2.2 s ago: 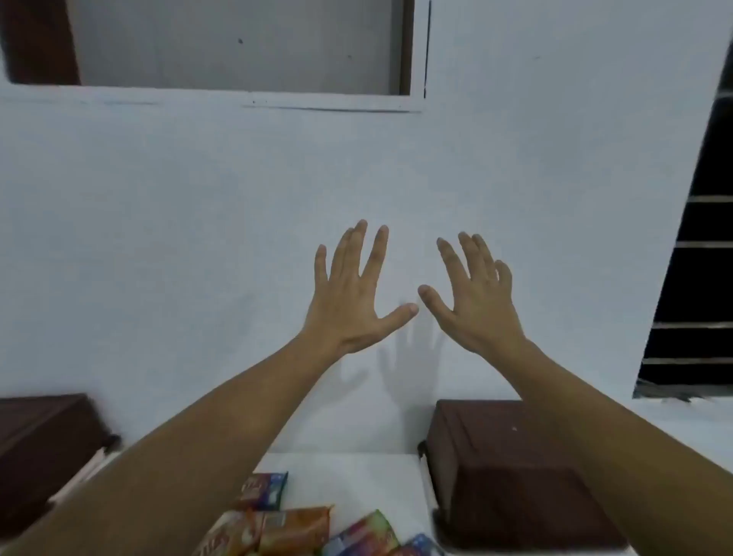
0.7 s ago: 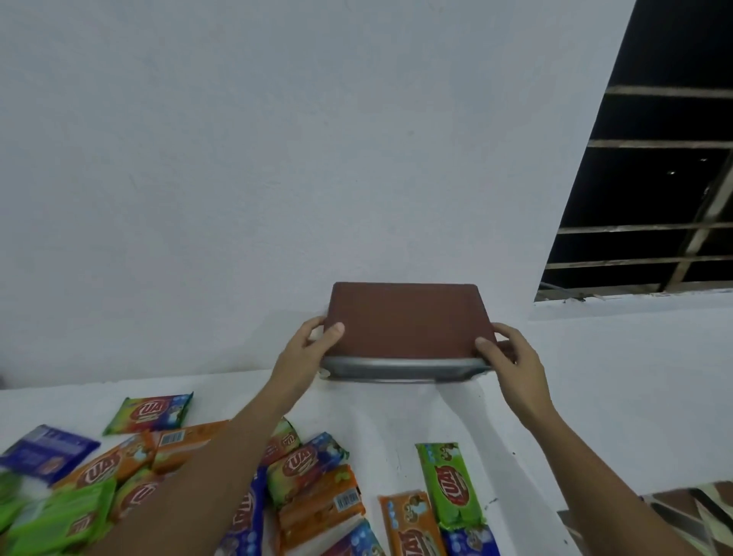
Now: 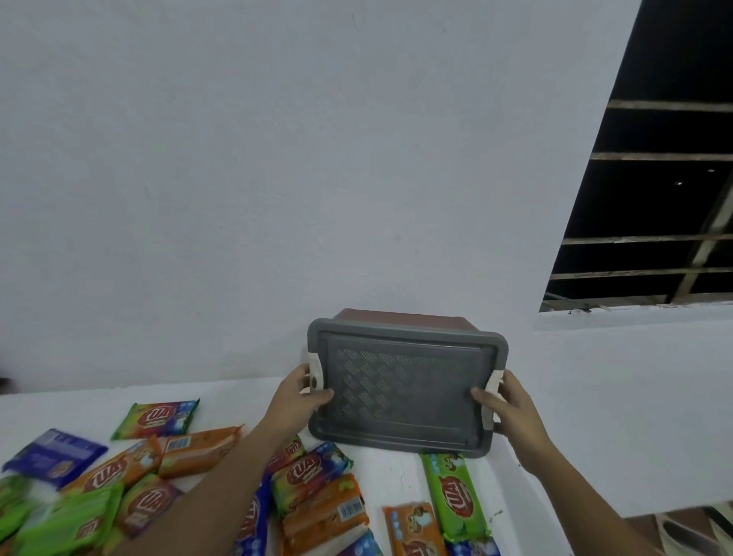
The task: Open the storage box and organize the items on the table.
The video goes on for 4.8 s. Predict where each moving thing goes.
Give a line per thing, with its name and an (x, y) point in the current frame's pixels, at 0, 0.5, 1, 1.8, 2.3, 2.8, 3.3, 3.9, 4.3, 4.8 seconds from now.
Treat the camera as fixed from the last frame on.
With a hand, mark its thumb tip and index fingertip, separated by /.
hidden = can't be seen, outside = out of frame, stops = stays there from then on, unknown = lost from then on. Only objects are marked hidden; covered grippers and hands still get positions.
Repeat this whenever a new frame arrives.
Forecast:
brown storage box: (403, 323) (401, 412) (396, 419) (394, 387) stops
gray plastic lid: (405, 387) (403, 353) (396, 362) (396, 362) (397, 347) (289, 314) (182, 317) (194, 334) stops
rainbow packet: (286, 453) (286, 453) (286, 453) (286, 453) (286, 453) (286, 453) (286, 453) (286, 453) (286, 453) (258, 459)
left hand: (332, 390)/(323, 367) (333, 340)/(327, 339) (327, 349)/(314, 340) (298, 357)/(307, 349) (310, 337)/(311, 330) (187, 309)/(186, 297) (85, 325)/(86, 312) (109, 346)/(106, 331) (130, 396)/(120, 396) (158, 426)/(129, 407)
right hand: (475, 385)/(478, 368) (469, 340)/(468, 340) (459, 355)/(476, 346) (487, 357)/(478, 348) (486, 342)/(480, 324) (381, 310)/(382, 289) (262, 313)/(260, 298) (266, 332)/(267, 319) (227, 371)/(233, 363) (251, 442)/(274, 421)

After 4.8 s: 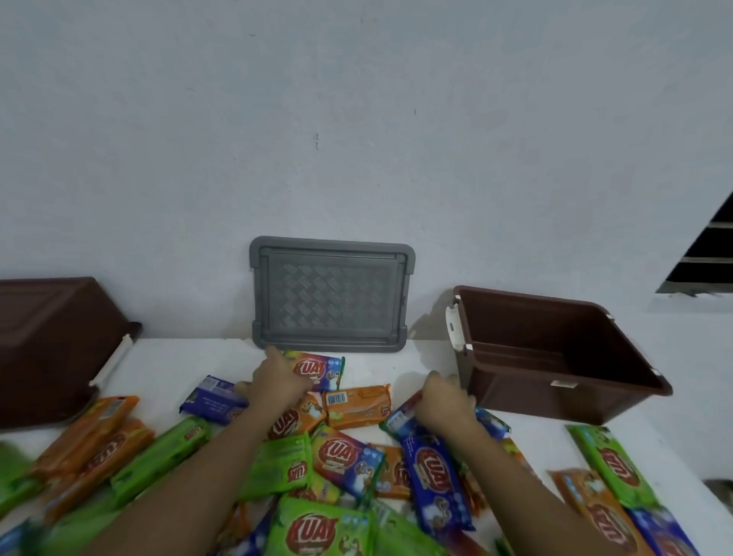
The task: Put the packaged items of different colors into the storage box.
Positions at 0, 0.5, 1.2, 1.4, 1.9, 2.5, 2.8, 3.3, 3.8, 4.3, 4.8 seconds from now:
rainbow packet: (310, 370) (331, 365) (519, 311) (520, 337) (508, 349) (516, 350) (502, 355) stops
rainbow packet: (405, 417) (410, 407) (562, 332) (550, 346) (534, 353) (547, 355) (579, 360) stops
blue packet: (435, 479) (435, 479) (435, 479) (435, 479) (435, 479) (435, 479) (435, 479) (435, 479) (442, 486) (477, 428) (523, 323)
rainbow packet: (487, 426) (487, 426) (487, 426) (487, 426) (487, 426) (487, 426) (487, 426) (487, 426) (486, 446) (566, 423) (583, 331)
left hand: (320, 380)/(286, 361) (331, 359)/(323, 349) (503, 299)/(501, 277) (503, 315)/(511, 313) (509, 356)/(491, 338) (519, 333)/(508, 320) (544, 324)/(549, 321) (443, 437)/(435, 425) (454, 448)/(439, 439) (473, 395)/(473, 381) (515, 300)/(515, 302)
right hand: (416, 402)/(428, 384) (413, 388)/(407, 375) (574, 319)/(577, 316) (563, 329)/(562, 327) (551, 347)/(553, 345) (553, 341)/(559, 341) (573, 324)/(583, 335) (489, 421)/(498, 420) (503, 445)/(503, 424) (572, 405)/(567, 380) (586, 323)/(589, 320)

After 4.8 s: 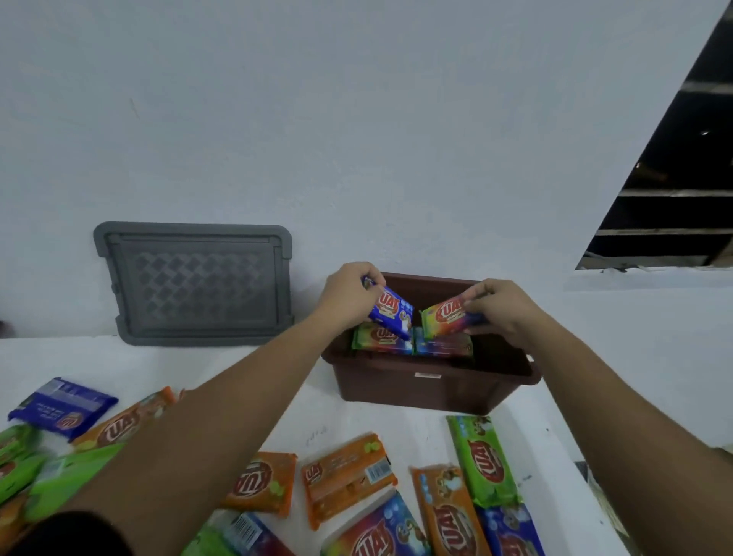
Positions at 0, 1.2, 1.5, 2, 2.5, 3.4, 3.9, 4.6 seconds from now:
blue packet: (388, 308) (398, 332) (402, 334) (387, 342) stops
rainbow packet: (451, 315) (433, 334) (435, 335) (445, 349) stops
rainbow packet: (378, 534) (378, 534) (378, 534) (378, 534) (375, 550) (378, 488) (390, 304) (399, 321)
blue packet: (511, 533) (511, 533) (511, 533) (511, 533) outside (521, 549) (465, 324) (441, 326)
left hand: (381, 283)/(380, 285) (397, 342)/(390, 319) (401, 342)/(390, 315) (449, 449)/(444, 435) (402, 553)/(419, 508) (394, 482)/(400, 458) (386, 280)/(379, 279) (406, 327)/(390, 306)
right hand: (464, 306)/(464, 303) (437, 335)/(455, 318) (437, 338)/(453, 330) (478, 403)/(491, 412) (495, 553)/(496, 503) (508, 508)/(500, 475) (486, 306)/(479, 308) (448, 321)/(458, 314)

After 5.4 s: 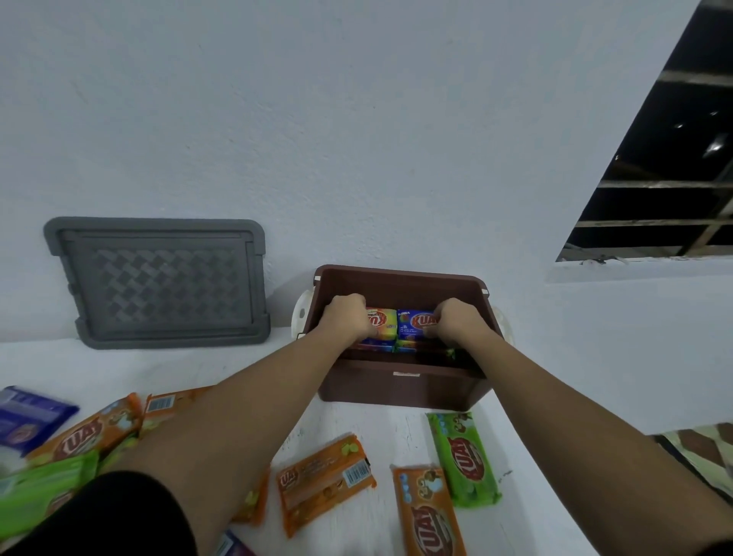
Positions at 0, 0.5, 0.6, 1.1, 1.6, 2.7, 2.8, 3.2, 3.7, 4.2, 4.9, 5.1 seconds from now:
orange packet: (325, 481) (325, 481) (325, 481) (325, 503) (298, 512) (377, 306) (378, 311) (379, 314) (377, 316) (374, 320) (369, 327) (369, 327)
orange packet: (427, 515) (427, 515) (427, 515) (435, 528) (446, 530) (428, 306) (426, 311) (422, 314) (418, 316) (428, 329) stops
left hand: (382, 330)/(364, 310) (398, 368)/(399, 363) (394, 411)/(400, 404) (362, 491)/(372, 455) (342, 473)/(340, 449) (364, 279)/(370, 280) (363, 284)/(369, 285) (380, 318)/(364, 298) (378, 315)/(365, 302) (399, 321)/(405, 306) outside outside
right hand: (418, 329)/(435, 318) (434, 342)/(444, 353) (420, 383)/(429, 395) (415, 499)/(409, 480) (437, 515)/(432, 481) (435, 298)/(441, 284) (435, 302)/(439, 288) (421, 320)/(437, 294) (418, 317)/(440, 300) (451, 317)/(458, 309) (462, 464)/(488, 483) (461, 471)/(490, 475)

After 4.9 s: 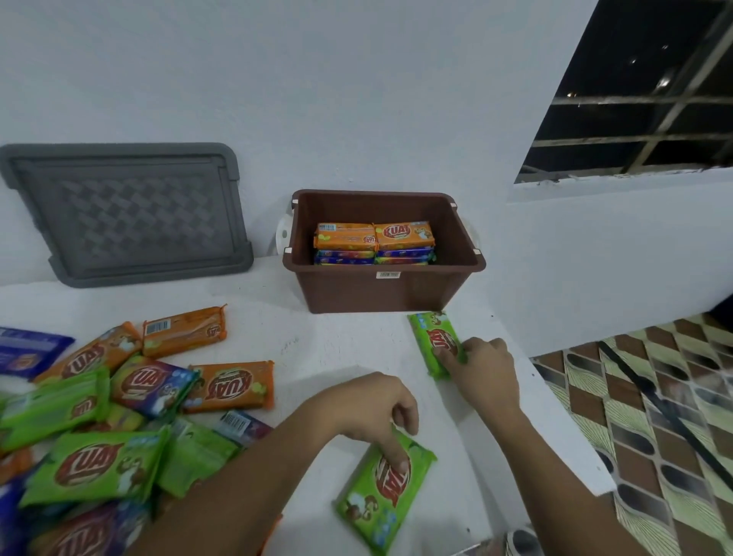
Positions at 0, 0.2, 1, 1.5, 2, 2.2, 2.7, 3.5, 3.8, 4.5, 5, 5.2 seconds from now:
brown storage box: (383, 250) (383, 250) (383, 250) (383, 250) (383, 250) (383, 250) (383, 250) (387, 250) (390, 251) (396, 307) stops
green packet: (386, 487) (386, 487) (369, 346) (351, 205) (354, 221) (355, 226) (355, 230) (345, 278) stops
green packet: (436, 342) (436, 346) (454, 301) (421, 210) (403, 216) (398, 223) (398, 225) (415, 271) stops
green packet: (195, 457) (195, 457) (195, 457) (195, 457) (195, 457) (195, 457) (195, 457) (195, 457) (195, 457) (195, 457) (195, 457) (193, 473)
left hand: (410, 467)/(414, 433) (406, 460)/(404, 436) (367, 324)/(366, 308) (337, 187)/(341, 184) (353, 207)/(343, 202) (359, 230)/(346, 212) (357, 230)/(354, 217) (349, 245)/(309, 215) (341, 251)/(315, 238) (336, 339)/(287, 297) (202, 440)/(185, 406) (197, 448)/(162, 403)
right hand: (439, 345)/(461, 359) (439, 350)/(462, 352) (475, 283)/(482, 264) (431, 194)/(436, 194) (414, 203)/(416, 199) (402, 217)/(416, 206) (400, 218)/(411, 215) (444, 247)/(451, 229) (454, 252)/(460, 229) (483, 312)/(487, 282) (388, 395)/(389, 375) (287, 449)/(296, 432)

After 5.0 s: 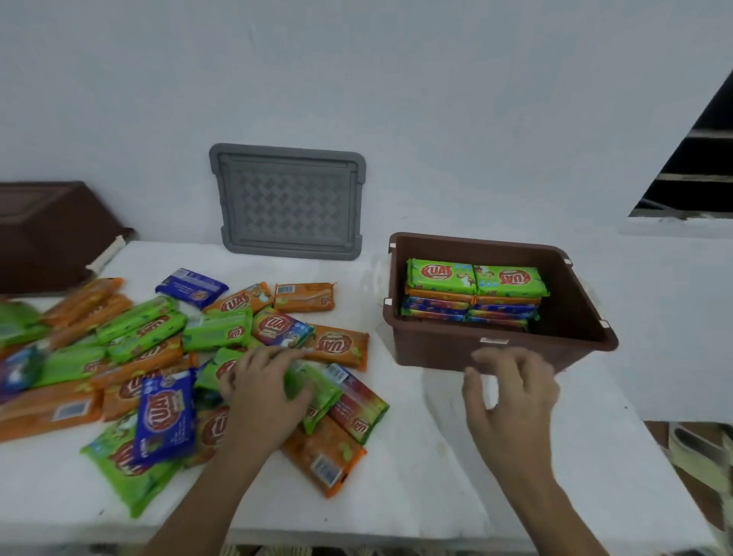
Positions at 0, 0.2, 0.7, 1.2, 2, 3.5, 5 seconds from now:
green packet: (313, 391) (309, 395) (329, 409) (342, 410) (442, 290) (451, 326) (428, 321)
rainbow packet: (354, 402) (354, 402) (376, 408) (430, 406) (528, 301) (493, 329) (489, 327)
green packet: (220, 369) (220, 369) (220, 369) (220, 369) (220, 369) (220, 369) (251, 376)
left hand: (315, 374)/(306, 347) (311, 379)/(289, 342) (339, 412)/(306, 366) (340, 371)/(333, 350) (418, 265)/(440, 271) (434, 326)/(425, 329) (262, 375)/(219, 342)
right hand: (476, 370)/(477, 355) (378, 400)/(384, 392) (379, 416)/(394, 406) (452, 399)/(448, 391) (549, 289)/(553, 287) (507, 322)/(508, 331) (326, 475)/(341, 442)

